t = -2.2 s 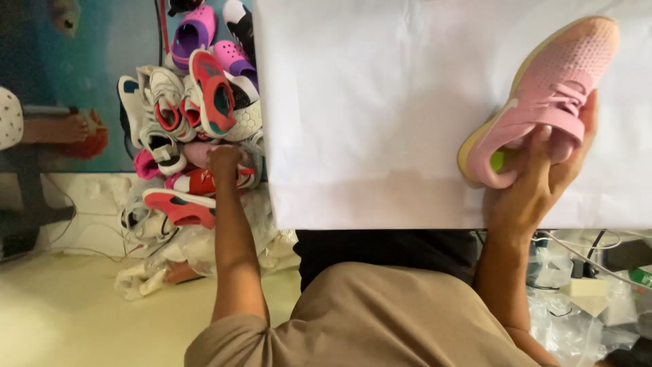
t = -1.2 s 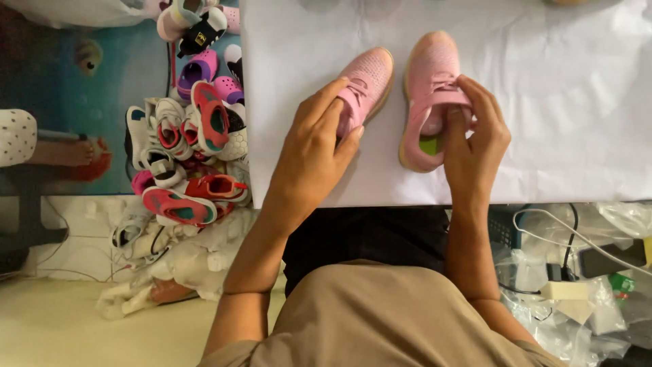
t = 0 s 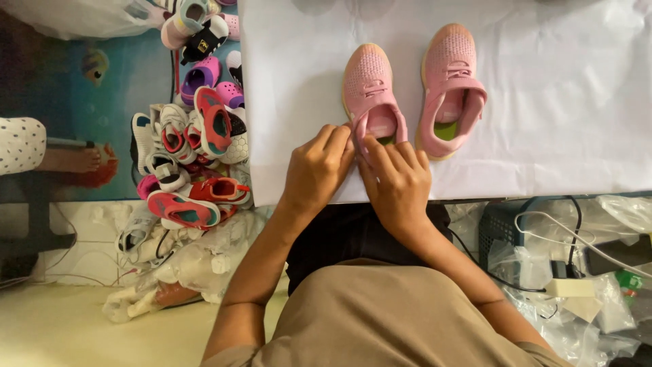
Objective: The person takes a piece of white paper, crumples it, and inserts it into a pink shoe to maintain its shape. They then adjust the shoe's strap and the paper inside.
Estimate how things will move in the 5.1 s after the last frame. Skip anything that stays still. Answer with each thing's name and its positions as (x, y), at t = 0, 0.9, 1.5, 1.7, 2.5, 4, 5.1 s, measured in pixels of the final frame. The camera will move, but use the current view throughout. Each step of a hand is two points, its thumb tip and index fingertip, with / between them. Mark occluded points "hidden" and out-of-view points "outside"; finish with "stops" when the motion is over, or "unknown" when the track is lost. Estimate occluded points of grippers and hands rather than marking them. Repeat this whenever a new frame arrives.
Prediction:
pink sneaker with strap: (374, 104) (370, 104) (370, 109) (364, 106) (360, 104) (376, 92) (362, 107)
left hand: (350, 137)/(350, 137) (336, 109)/(368, 72) (360, 90)/(394, 73) (306, 71)/(336, 34) (343, 130)/(339, 127) (366, 86)/(374, 73) (156, 289)/(151, 303)
right hand: (360, 151)/(366, 137) (354, 162)/(347, 138) (354, 158)/(344, 139) (356, 161)/(344, 140) (347, 150)/(355, 140) (416, 78)/(401, 30) (395, 95)/(402, 38)

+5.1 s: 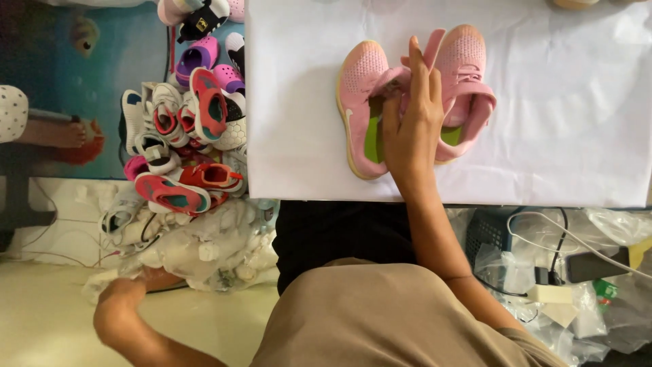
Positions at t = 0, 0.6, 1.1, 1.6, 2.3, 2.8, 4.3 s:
pink sneaker with strap: (367, 108) (365, 109) (361, 116) (352, 121) (358, 119) stops
left hand: (138, 280)/(131, 296) (192, 306)/(156, 316) (212, 282)/(215, 296) (225, 245)/(204, 266) (227, 251)/(205, 243) (225, 246)/(215, 246) (224, 250)/(211, 257)
right hand: (399, 99)/(412, 43) (383, 92)/(385, 78) (374, 100)/(377, 87) (368, 100)/(372, 93) (377, 96)/(380, 93) (378, 95)/(380, 94) (379, 94)/(380, 88)

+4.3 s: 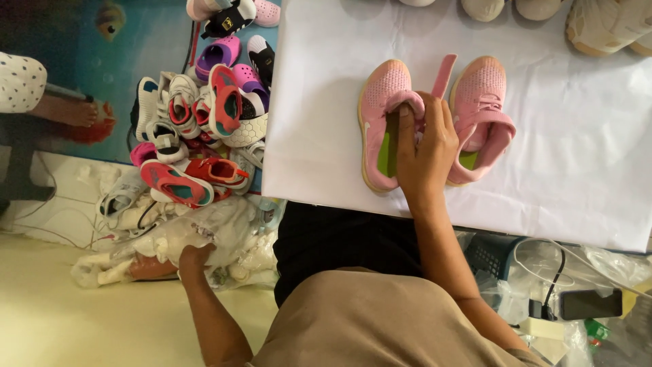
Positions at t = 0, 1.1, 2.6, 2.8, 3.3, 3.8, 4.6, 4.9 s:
pink sneaker with strap: (386, 122) (388, 118) (419, 102) stops
crumpled white paper: hidden (169, 270) (438, 149) (434, 143) (453, 157) (438, 170) (413, 198) (398, 216)
left hand: (218, 246)/(203, 253) (171, 262)/(162, 255) (431, 194)/(405, 128) (420, 171)/(395, 127) (438, 203)/(421, 137) (396, 197)/(414, 150) (387, 213)/(416, 178) (391, 210)/(404, 204)
right hand: (404, 106)/(405, 101) (405, 105)/(407, 92) (492, 131)/(456, 125) (457, 143)/(452, 89) (526, 121)/(478, 121) (485, 152)/(432, 148) (412, 212)/(390, 187) (393, 209)/(371, 196)

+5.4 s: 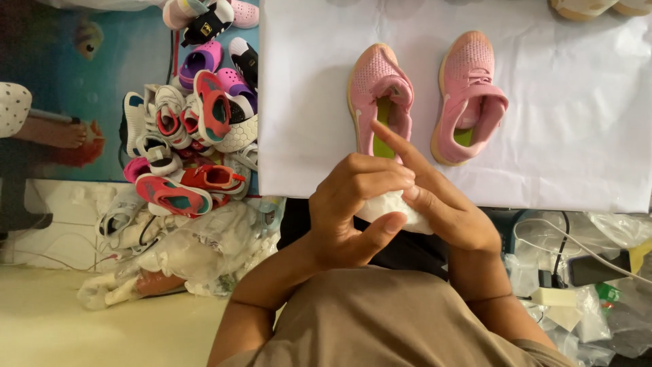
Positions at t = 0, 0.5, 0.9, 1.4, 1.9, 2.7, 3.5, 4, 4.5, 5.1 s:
pink sneaker with strap: (380, 104) (380, 104) (380, 104) (380, 104) (379, 101) (389, 105) (393, 101) (384, 109) (381, 114) (390, 109)
crumpled white paper: (392, 209) (409, 226) (410, 229) (315, 155) (368, 149) (383, 143) (384, 161) (382, 160) (379, 155) (384, 140)
left hand: (407, 212)/(407, 179) (418, 248)/(427, 200) (390, 235)/(417, 202) (305, 173)/(273, 125) (366, 185)/(375, 134) (382, 168)/(380, 121) (382, 200)/(383, 130) (373, 167)/(386, 144) (365, 160)/(382, 139) (372, 133)/(389, 124)
right hand: (402, 193)/(379, 133) (415, 211)/(441, 101) (401, 219)/(431, 97) (406, 120)/(447, 65) (406, 112)/(404, 93) (397, 110)/(407, 121) (396, 113)/(402, 128) (400, 117)/(404, 134) (400, 119)/(404, 133) (406, 114)/(405, 115)

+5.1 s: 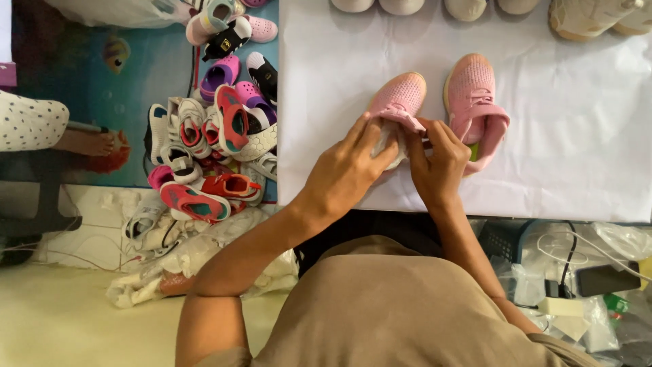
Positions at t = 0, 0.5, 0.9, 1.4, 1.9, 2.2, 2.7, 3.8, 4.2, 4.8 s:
pink sneaker with strap: (396, 114) (395, 109) (393, 107) (395, 104) (388, 101) (391, 104) (389, 103) (385, 115) (385, 111) (384, 106)
crumpled white paper: (390, 143) (399, 128) (394, 119) (387, 117) stops
left hand: (379, 140)/(394, 132) (391, 113)/(389, 130) (397, 152)/(394, 135) (388, 143)/(384, 95) (379, 141)/(373, 117) (376, 143)/(378, 121) (374, 129)/(367, 124) (371, 149)/(369, 122) (368, 134)/(371, 117) (370, 128)/(367, 112)
right hand: (411, 122)/(410, 124) (417, 107)/(412, 106) (411, 105)/(413, 114) (399, 119)/(428, 87) (386, 132)/(400, 119) (384, 130)/(417, 113) (374, 123)/(441, 54) (398, 157)/(412, 83) (390, 149)/(411, 78) (392, 140)/(405, 79)

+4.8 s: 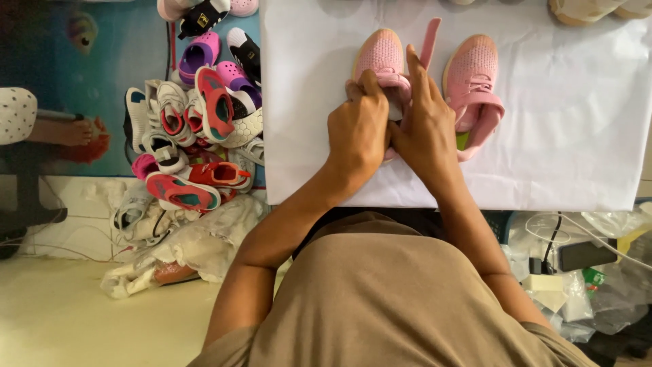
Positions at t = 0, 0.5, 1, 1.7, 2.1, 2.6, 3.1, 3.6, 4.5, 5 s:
pink sneaker with strap: (384, 82) (390, 83) (385, 81) (383, 85) (384, 81) (380, 95) (388, 97) (380, 84) stops
crumpled white paper: (395, 106) (395, 106) (395, 106) (395, 106) (395, 106) (395, 106) (395, 106) (382, 102) (377, 108) (365, 98)
left hand: (368, 105)/(365, 88) (375, 122)/(366, 79) (366, 111)/(362, 104) (372, 136)/(361, 117) (377, 136)/(365, 118) (380, 108)/(361, 79) (361, 98)/(361, 81) (390, 115)/(369, 83) (377, 125)/(379, 89) (385, 120)/(384, 106)
right hand: (391, 120)/(410, 51) (393, 118)/(450, 42) (393, 113)/(397, 59) (380, 115)/(392, 60) (383, 101)/(398, 58) (404, 118)/(394, 66) (407, 101)/(401, 88) (400, 102)/(398, 78) (396, 99)/(398, 97) (392, 102)/(392, 93)

